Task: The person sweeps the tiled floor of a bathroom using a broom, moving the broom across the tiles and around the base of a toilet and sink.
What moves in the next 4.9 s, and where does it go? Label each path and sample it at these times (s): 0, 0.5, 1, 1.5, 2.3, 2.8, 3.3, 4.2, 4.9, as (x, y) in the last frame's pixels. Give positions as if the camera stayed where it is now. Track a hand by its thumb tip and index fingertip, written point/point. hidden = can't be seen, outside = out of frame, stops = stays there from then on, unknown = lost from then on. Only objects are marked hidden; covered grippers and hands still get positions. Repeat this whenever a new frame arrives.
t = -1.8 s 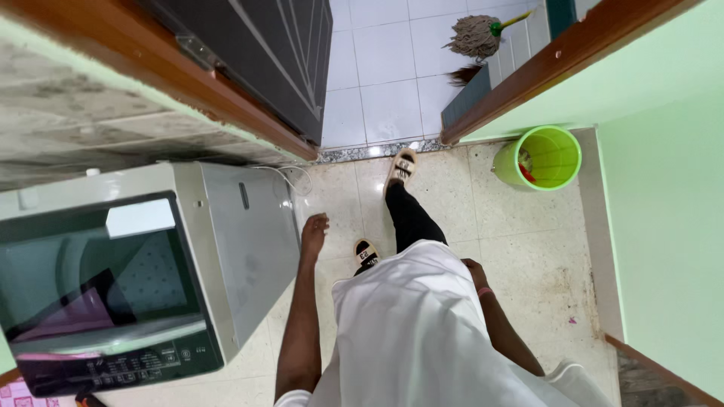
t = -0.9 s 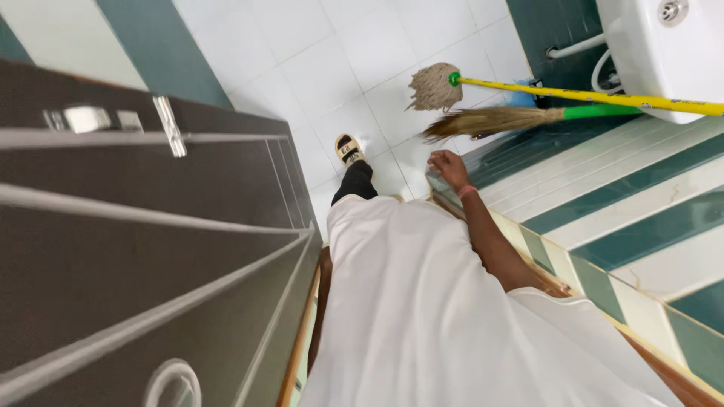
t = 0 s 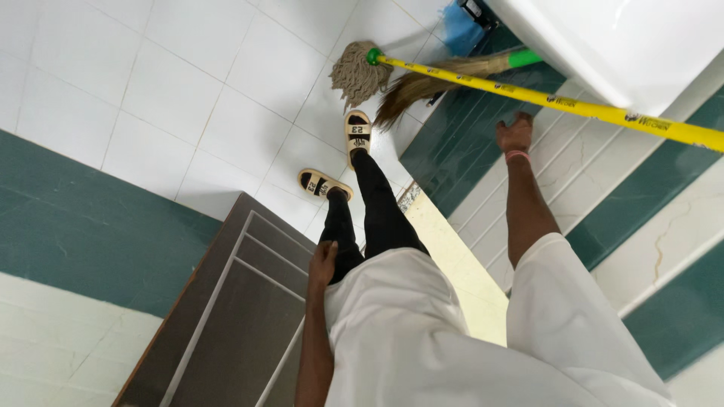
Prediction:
grass broom with green handle: (501, 62) (501, 62) (486, 101) (445, 141) (304, 78) outside (274, 59) (216, 38) outside
left hand: (336, 242)/(330, 240) (306, 250)/(304, 250) (310, 246)/(310, 245) (303, 251)/(305, 249) (383, 137)/(382, 141) (382, 66)/(370, 80) (321, 78)/(327, 90) (258, 24)/(266, 39) outside
right hand: (499, 113)/(523, 100) (553, 67)/(572, 41) (524, 121)/(539, 104) (527, 177)/(527, 171) (402, 188)/(399, 182) (366, 111)/(363, 110) (333, 115)/(337, 118) (275, 51)/(285, 54) outside

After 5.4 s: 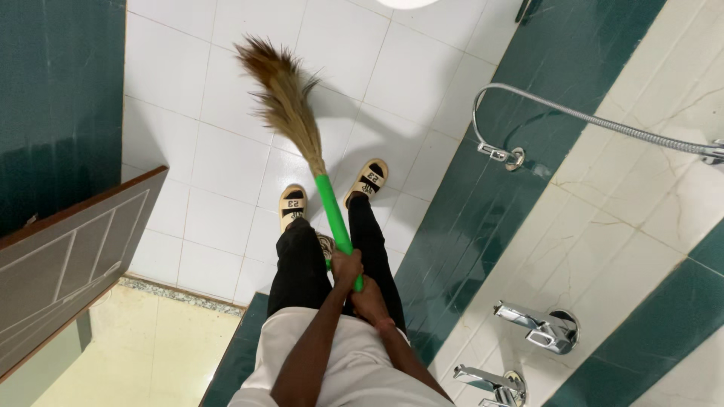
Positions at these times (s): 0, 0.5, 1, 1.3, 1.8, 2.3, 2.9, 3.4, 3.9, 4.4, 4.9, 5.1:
grass broom with green handle: (320, 172) (404, 138) (308, 150) (330, 132) (303, 141) (420, 135) (482, 71) (388, 135) (398, 181) (330, 190) (419, 190) (399, 228)
left hand: (356, 250)/(354, 258) (412, 213)/(405, 219) (362, 214)/(361, 225) (366, 211)/(359, 217) (356, 209)/(346, 214) (421, 221)/(414, 218) (470, 160)/(445, 135) (425, 215)/(402, 213) (432, 266)/(415, 246) (385, 231)/(388, 233) (415, 258)/(409, 265) (406, 270)/(400, 278)
right hand: (351, 288)/(349, 286) (385, 237)/(383, 244) (362, 258)/(359, 251) (349, 247)/(356, 236) (344, 249)/(348, 248) (399, 238)/(396, 241) (442, 175)/(465, 157) (401, 239)/(402, 226) (404, 277)/(408, 260) (358, 254)/(357, 232) (397, 278)/(396, 262) (386, 275)/(385, 270)

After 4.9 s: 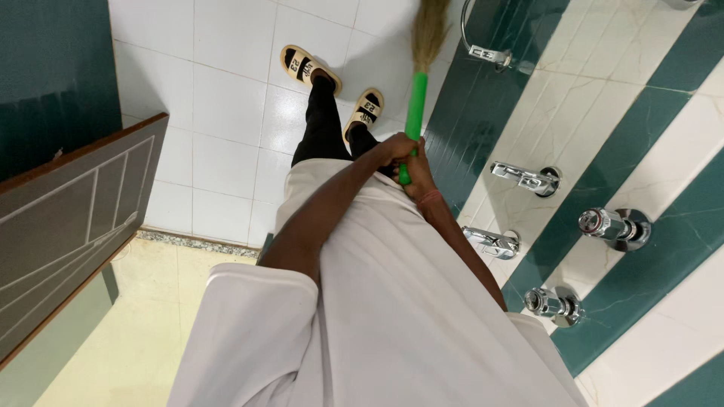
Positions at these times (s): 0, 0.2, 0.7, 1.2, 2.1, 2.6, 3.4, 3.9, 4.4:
grass broom with green handle: (421, 72) (404, 117) (340, 112) (407, 103) (272, 90) (238, 52) outside outside outside
left hand: (421, 143)/(415, 153) (413, 157)/(408, 166) (366, 152)/(371, 159) (409, 164)/(404, 169) (334, 112)/(340, 119) (298, 73)/(306, 83) outside/(267, 8) outside outside
right hand: (408, 150)/(405, 142) (397, 158)/(395, 156) (358, 170)/(360, 150) (404, 165)/(390, 171) (328, 141)/(325, 115) (278, 108)/(278, 92) (230, 6)/(233, 20) outside outside

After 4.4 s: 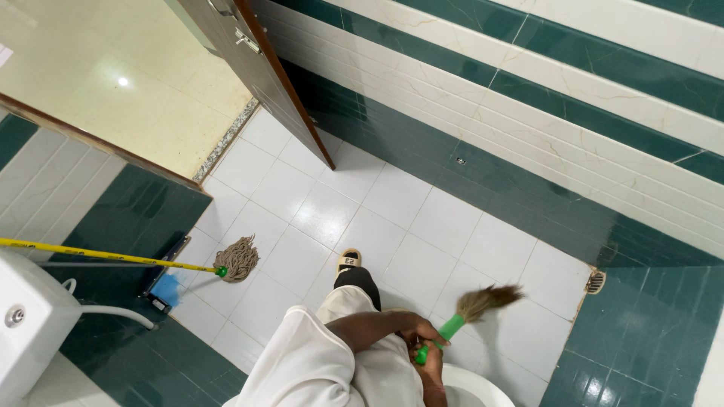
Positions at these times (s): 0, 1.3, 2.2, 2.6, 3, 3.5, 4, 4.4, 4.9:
grass broom with green handle: (459, 318) (490, 311) (516, 362) (543, 361) (569, 344) (579, 310) (595, 315) (588, 309) (591, 298)
left hand: (457, 349)/(434, 350) (468, 340)/(444, 339) (486, 359)/(470, 352) (515, 349)/(502, 347) (530, 333)/(524, 339) (521, 372)/(514, 363) (578, 352)/(557, 360) (566, 391)/(538, 383) (592, 339)/(568, 351)
right hand: (424, 333)/(420, 333) (460, 317)/(453, 316) (489, 342)/(484, 330) (514, 351)/(502, 334) (531, 336)/(513, 327) (527, 366)/(546, 359) (550, 342)/(553, 343) (542, 372)/(570, 363) (557, 338)/(559, 339)

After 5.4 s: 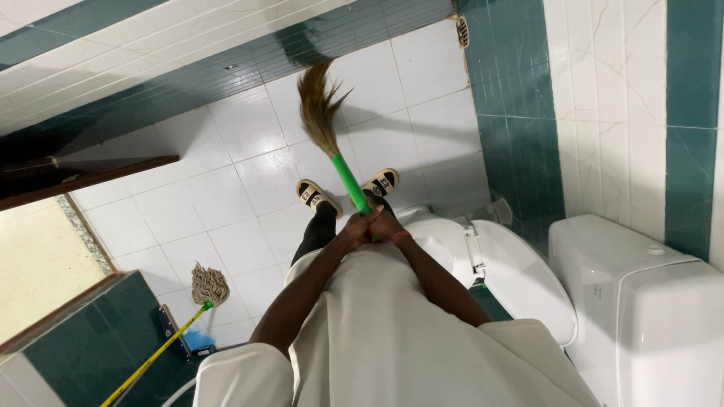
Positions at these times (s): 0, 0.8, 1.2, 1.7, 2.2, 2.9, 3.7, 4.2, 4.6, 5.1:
grass broom with green handle: (336, 155) (327, 167) (268, 191) (254, 208) (259, 227) (222, 307) (270, 328) (243, 335) (301, 369) (259, 341)
left hand: (379, 208)/(380, 215) (358, 219)/(361, 224) (323, 226)/(326, 237) (292, 219)/(307, 232) (265, 232)/(296, 231) (265, 251)/(286, 243) (279, 299)/(298, 294) (272, 295)/(291, 296) (289, 325)/(296, 319) (270, 317)/(282, 315)
right hand: (359, 220)/(361, 207) (339, 227)/(343, 215) (309, 239)/(306, 229) (293, 246)/(292, 247) (271, 242)/(274, 243) (274, 300)/(271, 294) (299, 315)/(302, 310) (276, 342)/(276, 333) (297, 351)/(297, 337) (287, 331)/(290, 327)

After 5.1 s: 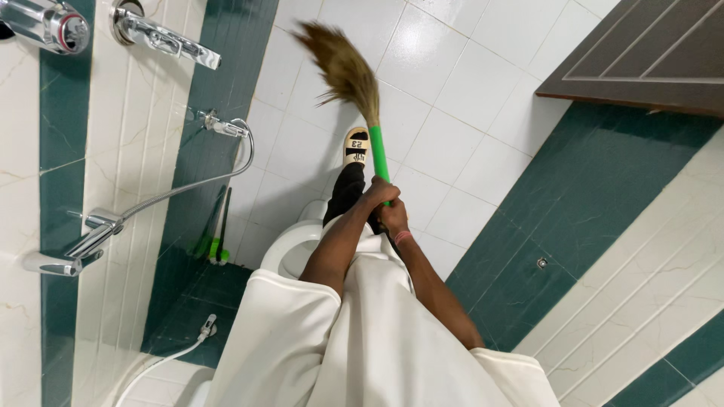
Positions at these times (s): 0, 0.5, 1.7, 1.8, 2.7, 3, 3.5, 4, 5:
grass broom with green handle: (374, 124) (416, 122) (449, 33) (482, 47) outside outside outside outside outside
left hand: (399, 185)/(383, 178) (451, 209)/(428, 198) (454, 116)/(437, 115) (479, 125)/(453, 115) (530, 37)/(510, 7) (561, 27)/(540, 9) outside outside outside
right hand: (378, 204)/(377, 204) (422, 228)/(424, 222) (437, 114)/(434, 113) (460, 117)/(457, 117) (516, 14)/(512, 15) outside outside outside outside

